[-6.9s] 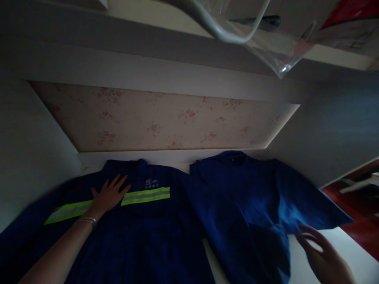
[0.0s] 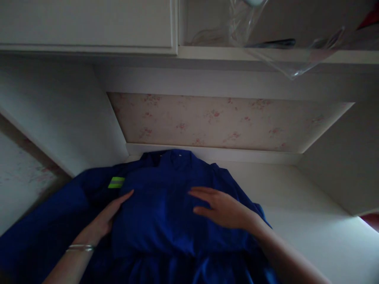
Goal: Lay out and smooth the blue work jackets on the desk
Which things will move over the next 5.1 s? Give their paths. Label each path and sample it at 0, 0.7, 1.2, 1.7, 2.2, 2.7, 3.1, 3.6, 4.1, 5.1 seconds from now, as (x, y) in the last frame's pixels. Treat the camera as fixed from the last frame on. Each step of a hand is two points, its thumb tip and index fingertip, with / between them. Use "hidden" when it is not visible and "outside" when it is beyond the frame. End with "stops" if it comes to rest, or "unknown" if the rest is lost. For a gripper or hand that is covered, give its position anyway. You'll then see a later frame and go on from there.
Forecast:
blue work jacket with continuous reflective stripe: (181, 213) (171, 203) (152, 218) (162, 229) (169, 238) (161, 240) (160, 243) (164, 243) (165, 199) (165, 199)
left hand: (131, 189)/(138, 195) (128, 184)/(127, 179) unknown
right hand: (200, 206)/(194, 189) (208, 166)/(212, 165) (225, 198)/(221, 200) outside (198, 221)/(201, 192) (241, 204)/(235, 197) (221, 231)/(215, 206) (319, 232)/(284, 211) (272, 268)/(271, 250) (232, 240)/(230, 219)

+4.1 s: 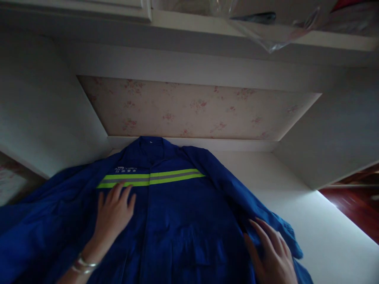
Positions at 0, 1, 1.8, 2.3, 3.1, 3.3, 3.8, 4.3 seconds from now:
left hand: (129, 196)/(129, 185) (136, 185)/(134, 177) (177, 180)/(178, 182) (185, 187)/(187, 189) (187, 189)/(189, 192) stops
right hand: (249, 238)/(249, 224) (216, 220)/(215, 202) (198, 218)/(190, 224) (191, 182)/(189, 183) (188, 185)/(185, 186) stops

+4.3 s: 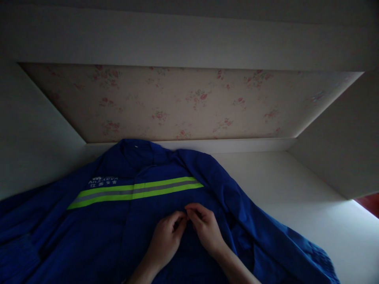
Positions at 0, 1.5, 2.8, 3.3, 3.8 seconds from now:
blue work jacket with continuous reflective stripe: (133, 229) (137, 248) (197, 240) (197, 259) (195, 255)
left hand: (187, 218)/(192, 219) outside/(245, 268) unknown
right hand: (188, 209)/(183, 209) (249, 204)/(255, 182) (314, 182)/(315, 164) unknown

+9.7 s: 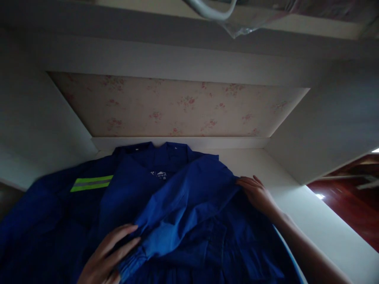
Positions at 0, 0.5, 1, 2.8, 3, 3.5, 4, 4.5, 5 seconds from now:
blue work jacket with continuous reflective stripe: (187, 221) (186, 216) (184, 218) hidden hidden hidden (182, 213) (184, 207) (189, 208)
right hand: (246, 188)/(236, 184) (264, 199)/(253, 196) (219, 176)/(218, 167) unknown

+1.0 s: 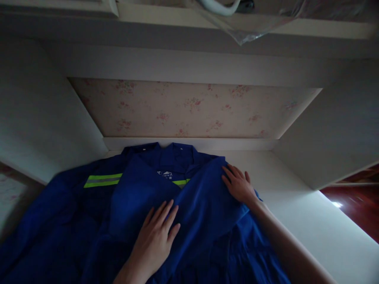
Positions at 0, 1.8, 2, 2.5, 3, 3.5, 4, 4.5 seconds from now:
blue work jacket with continuous reflective stripe: (189, 217) hidden hidden hidden (186, 212) (189, 206) (194, 207) (267, 179)

